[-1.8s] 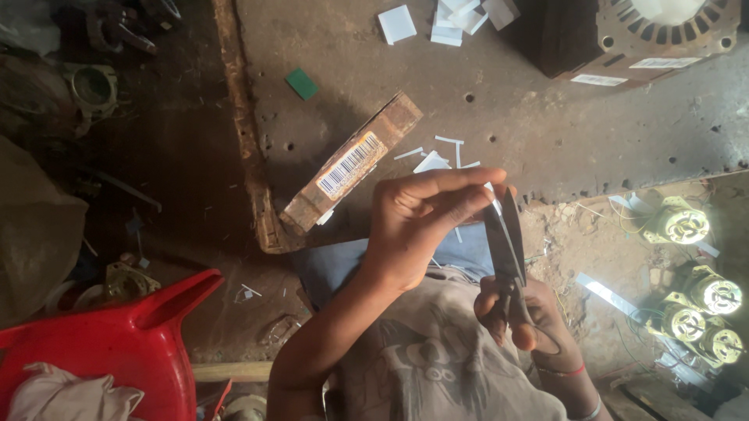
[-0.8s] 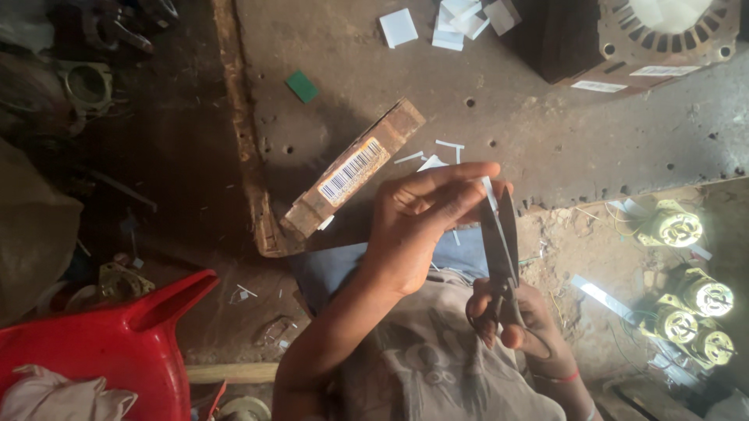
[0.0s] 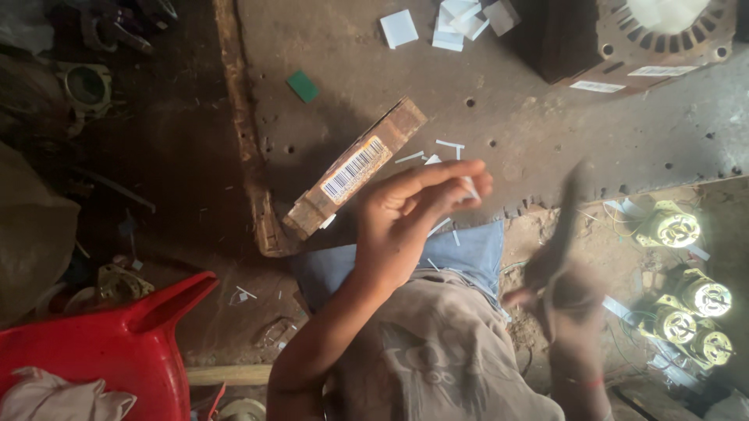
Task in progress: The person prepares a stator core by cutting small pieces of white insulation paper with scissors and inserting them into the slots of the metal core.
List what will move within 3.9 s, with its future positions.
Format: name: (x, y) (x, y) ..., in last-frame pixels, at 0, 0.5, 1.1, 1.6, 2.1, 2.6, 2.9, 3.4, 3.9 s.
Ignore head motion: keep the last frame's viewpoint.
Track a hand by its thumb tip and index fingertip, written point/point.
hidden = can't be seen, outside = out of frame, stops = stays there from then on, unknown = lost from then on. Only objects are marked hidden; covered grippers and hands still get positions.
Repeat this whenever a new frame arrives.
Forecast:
large metal scissors: (559, 248) (547, 140) (550, 139) (550, 139) (550, 139) (550, 139) (550, 139) (550, 139) (552, 151)
rusty stator core with barcode label: (355, 168) (355, 168) (355, 168) (355, 168) (355, 168) (372, 172) (367, 175) (369, 171) (349, 173)
white insulation paper piece: (470, 189) (469, 214) (478, 243) (471, 276) (419, 189) hidden hidden hidden hidden
left hand: (462, 188)/(475, 163) (459, 225)/(466, 232) (476, 268)/(471, 235) (469, 303)/(465, 275) (360, 242)/(346, 232) (359, 153)/(369, 133) (356, 144)/(371, 133) (359, 137)/(370, 128) (448, 248)/(431, 226)
right hand: (510, 294)/(528, 264) (560, 210)/(557, 185) (501, 237)/(505, 231) (489, 269)/(494, 264) (439, 201)/(438, 188) (408, 183)/(402, 179) (420, 173)/(425, 172) (444, 191)/(452, 195) (551, 228)/(567, 216)

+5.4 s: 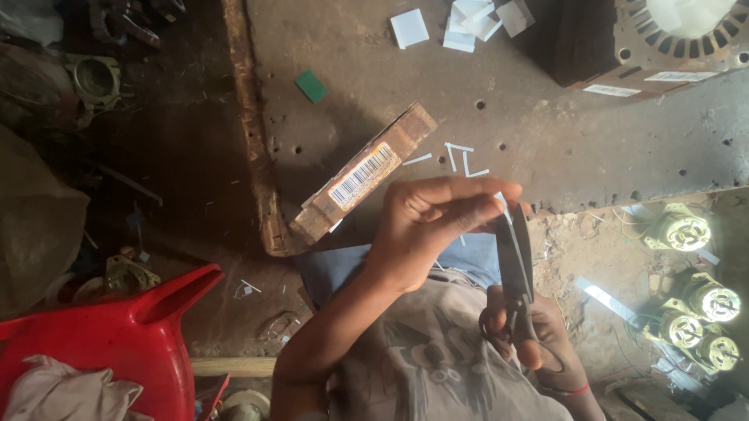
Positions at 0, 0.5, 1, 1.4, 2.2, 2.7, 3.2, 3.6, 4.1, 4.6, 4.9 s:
large metal scissors: (517, 290) (520, 289) (517, 282) (510, 289) (514, 290) (537, 265) (564, 174) (575, 153) stops
white insulation paper piece: (502, 205) (508, 209) (489, 191) (493, 193) (507, 213) (494, 184) (477, 186) (480, 187) (483, 227) (479, 258) (470, 267)
left hand: (492, 209)/(504, 188) (498, 210)/(514, 193) (490, 199)/(506, 172) (482, 185)/(490, 172) (496, 211)/(507, 190) (475, 188)/(493, 167) (475, 189)/(484, 165) (475, 190)/(482, 166) (462, 243)/(474, 234) (464, 263)/(469, 246) (471, 289)/(468, 267)
right hand: (532, 350)/(499, 325) (532, 349)/(499, 325) (504, 349)/(501, 319) (523, 354)/(490, 321) (503, 345)/(490, 321) (537, 325)/(551, 258) (545, 238)/(588, 186) (577, 224)/(582, 186) (571, 229)/(556, 227) (489, 268)/(487, 258) (489, 273)/(486, 263)

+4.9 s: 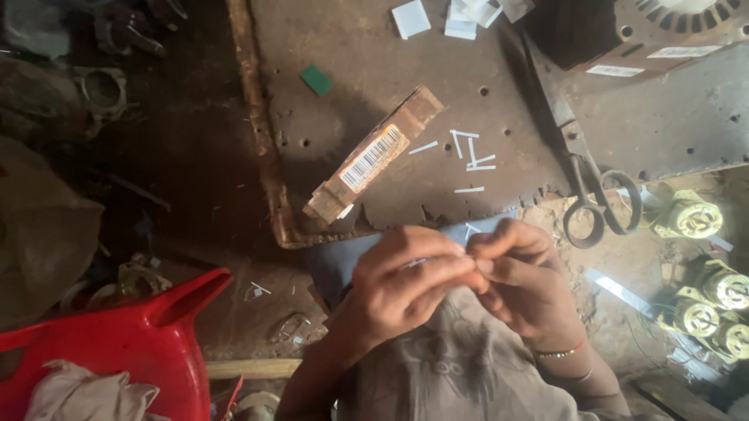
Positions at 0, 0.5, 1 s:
rusty stator core with barcode label: (374, 157) (374, 157) (395, 159)
white insulation paper piece: (470, 256) (470, 226) (409, 193)
left hand: (473, 278)/(468, 256) (321, 229)/(303, 181) (363, 192)/(355, 154)
right hand: (492, 264)/(488, 253) (470, 239)/(494, 215) (428, 200)/(427, 191)

